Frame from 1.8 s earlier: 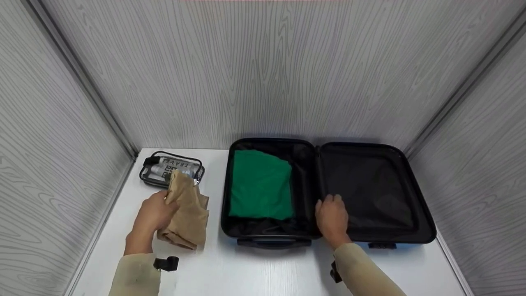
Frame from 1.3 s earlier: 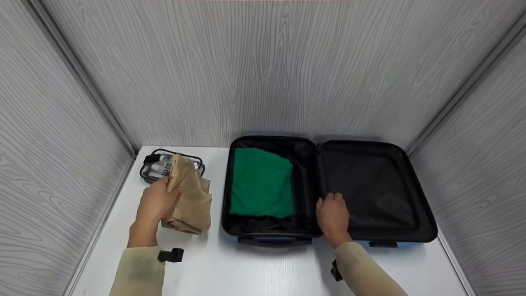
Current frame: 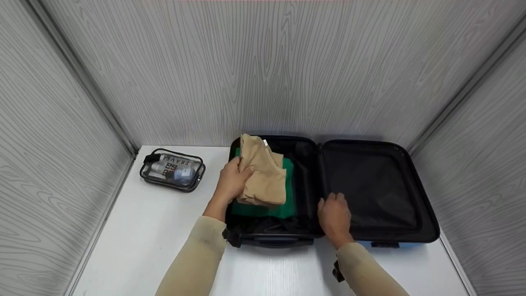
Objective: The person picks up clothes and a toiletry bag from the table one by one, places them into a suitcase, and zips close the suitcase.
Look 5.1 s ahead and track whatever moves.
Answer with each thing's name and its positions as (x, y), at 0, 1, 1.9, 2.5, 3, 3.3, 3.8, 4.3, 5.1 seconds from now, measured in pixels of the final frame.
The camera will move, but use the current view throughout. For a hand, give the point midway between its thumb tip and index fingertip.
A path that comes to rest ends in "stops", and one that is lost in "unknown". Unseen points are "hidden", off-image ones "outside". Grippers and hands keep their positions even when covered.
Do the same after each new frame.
folded tan garment: (263, 173) (265, 183) stops
left hand: (249, 158) (238, 173) (252, 186) (249, 188) (239, 181) (234, 182) (199, 179) (189, 179) (191, 197)

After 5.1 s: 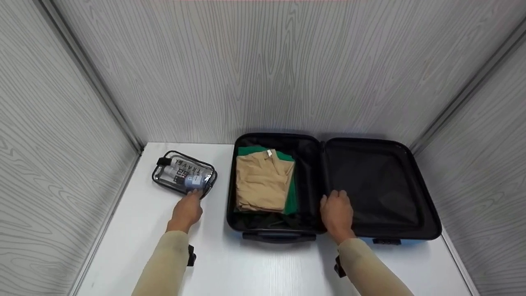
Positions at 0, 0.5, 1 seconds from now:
clear toiletry bag with black trim: (184, 174) (196, 191) (198, 200)
left hand: (196, 193) (195, 216) (190, 222)

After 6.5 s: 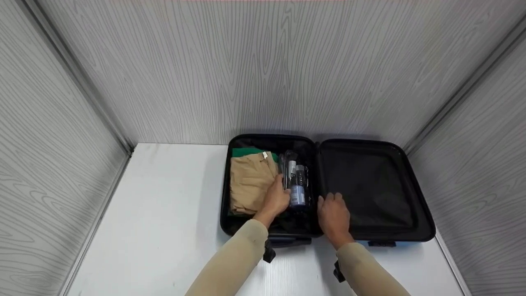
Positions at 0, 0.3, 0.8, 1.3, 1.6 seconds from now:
left hand: (282, 176) (286, 182) (285, 194) (284, 198) (279, 195)

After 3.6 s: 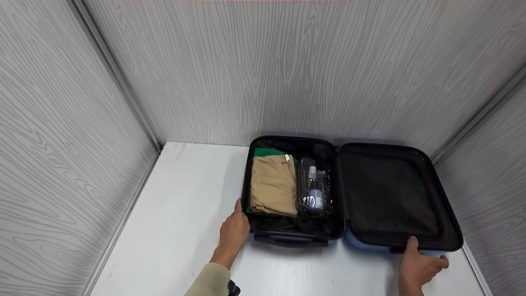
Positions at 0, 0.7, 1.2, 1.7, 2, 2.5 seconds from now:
right hand: (426, 244) (410, 240) (404, 234) (404, 234) (402, 232) (417, 228)

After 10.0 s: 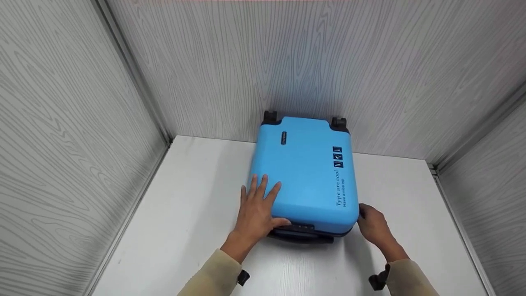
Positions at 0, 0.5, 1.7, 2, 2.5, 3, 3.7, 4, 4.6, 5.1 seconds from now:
right hand: (350, 208) (350, 211) (350, 208) (351, 207) (352, 208) (352, 216) (351, 229) (352, 234) (344, 234) (343, 234)

